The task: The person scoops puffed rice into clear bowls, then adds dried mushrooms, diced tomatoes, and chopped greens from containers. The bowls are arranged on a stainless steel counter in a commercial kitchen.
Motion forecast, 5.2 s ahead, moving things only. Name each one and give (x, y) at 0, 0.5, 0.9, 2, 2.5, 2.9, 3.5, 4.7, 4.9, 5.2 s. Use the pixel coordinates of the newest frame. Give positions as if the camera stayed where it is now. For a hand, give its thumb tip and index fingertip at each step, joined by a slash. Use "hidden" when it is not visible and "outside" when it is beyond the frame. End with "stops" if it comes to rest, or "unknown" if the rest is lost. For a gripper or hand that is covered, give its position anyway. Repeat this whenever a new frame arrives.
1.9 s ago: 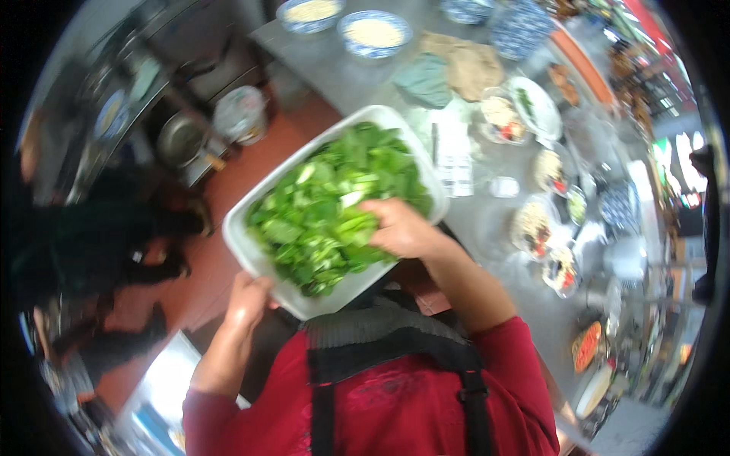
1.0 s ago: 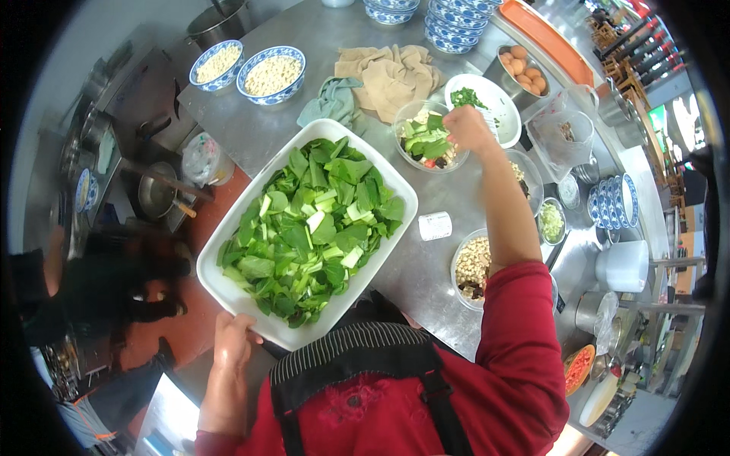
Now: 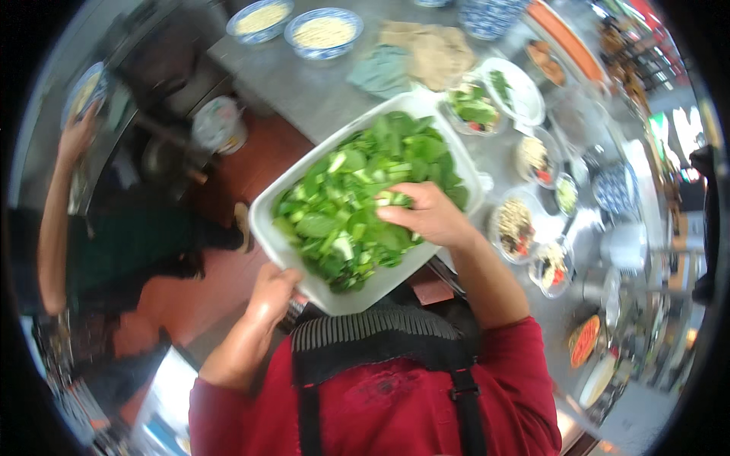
white tub of chopped greens: (365, 202) (373, 201) (368, 203) (383, 216) (386, 221) (384, 218) (371, 217) (389, 231) (391, 227) (390, 223)
handful of chopped greens: (396, 202) (535, 162) (524, 139) stops
handful of chopped greens: hidden hidden hidden hidden (383, 243) (432, 219) (497, 189) stops
handful of chopped greens: hidden hidden hidden hidden hidden hidden hidden (359, 256) (381, 255) (402, 248)
left hand: (298, 271)/(307, 272) (309, 282)/(315, 273) (310, 286)/(313, 275) (315, 276)/(326, 274) (313, 282)/(322, 279) (320, 287)/(328, 283) (318, 297)/(322, 289) (330, 300)/(337, 294) stops
right hand: (378, 218)/(372, 208) (540, 161)/(531, 153) (522, 149)/(525, 146) (372, 263)/(366, 228) (376, 256)/(371, 245) (421, 236)/(412, 225) (509, 193)/(509, 175) (371, 268)/(360, 252) (386, 259)/(380, 242) (420, 251)/(412, 239)

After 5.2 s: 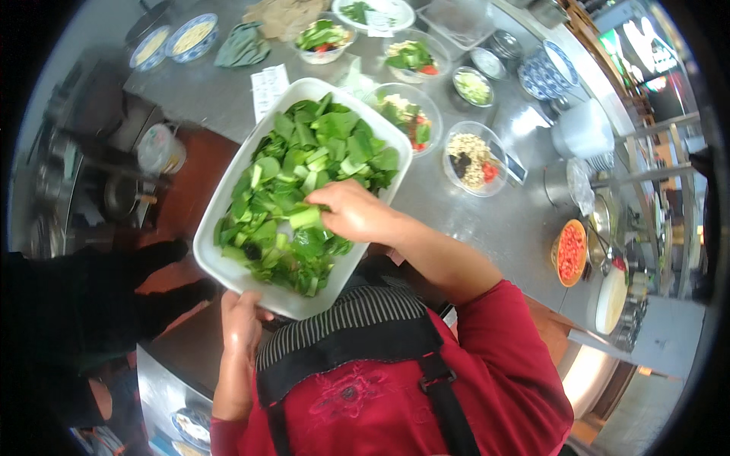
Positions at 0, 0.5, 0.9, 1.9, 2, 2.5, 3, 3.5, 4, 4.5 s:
white tub of chopped greens: (302, 196) (296, 199) (283, 203) (332, 227) (338, 212) (348, 179) (351, 175) stops
white tub of glass noodles: hidden hidden hidden (379, 214) (379, 214) (394, 210) (387, 220) (388, 225) (395, 225) (386, 229)
handful of chopped greens: (306, 218) (443, 142) (471, 163) stops
left hand: (257, 290)/(263, 281) (251, 291)/(252, 281) (247, 293)/(247, 281) (311, 256)/(314, 259) (322, 238)/(325, 241) (348, 189)/(351, 196) (361, 187)/(361, 193) (370, 229)/(361, 224) (362, 181)/(345, 187) (360, 224)/(353, 221)
right hand: (318, 215)/(308, 206) (448, 150)/(442, 141) (494, 154)/(496, 150) (395, 303)/(397, 305) (392, 297)/(394, 300) (401, 238)/(406, 227) (390, 249)/(394, 249) (419, 241)/(427, 242) (418, 240)/(419, 243) (413, 255)/(416, 256)

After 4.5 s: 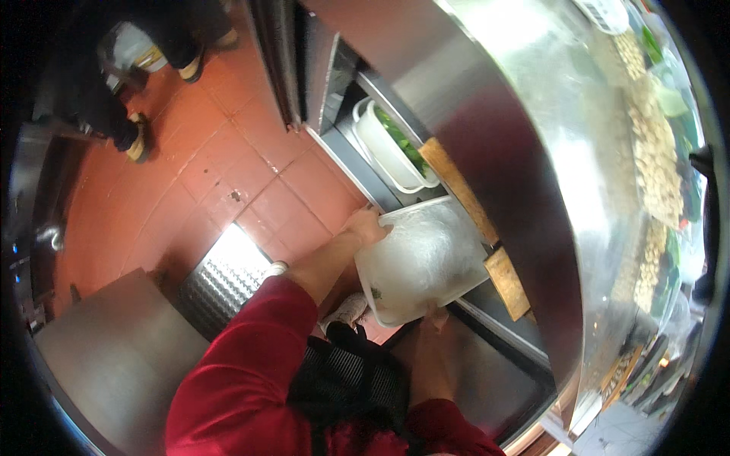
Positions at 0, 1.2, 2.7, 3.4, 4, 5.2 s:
white tub of glass noodles: (422, 258) hidden (610, 383) stops
right hand: (432, 299)/(433, 299) outside/(217, 431) (600, 407)/(592, 407) unknown

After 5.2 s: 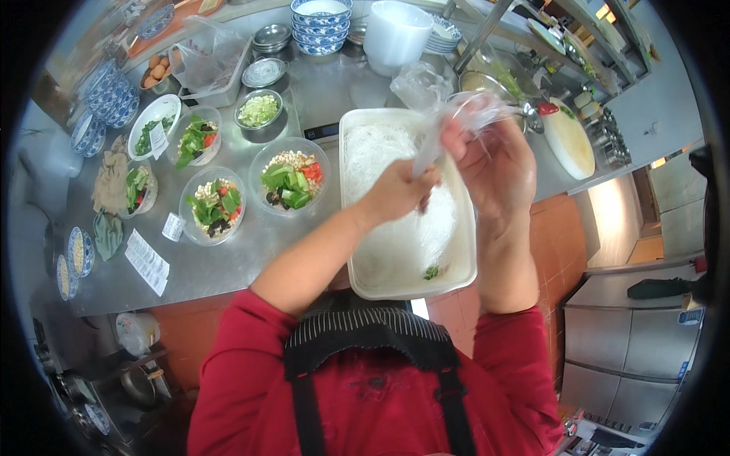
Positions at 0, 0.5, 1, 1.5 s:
bunch of glass noodles: (439, 137) (420, 211) (427, 230) (457, 287)
left hand: (439, 186)/(434, 182) (408, 211)/(410, 200) (421, 205)/(417, 202) (417, 194)/(414, 190)
right hand: (489, 112)/(463, 108) (418, 221)/(429, 224) (423, 248)/(430, 262) (446, 274)/(443, 279)

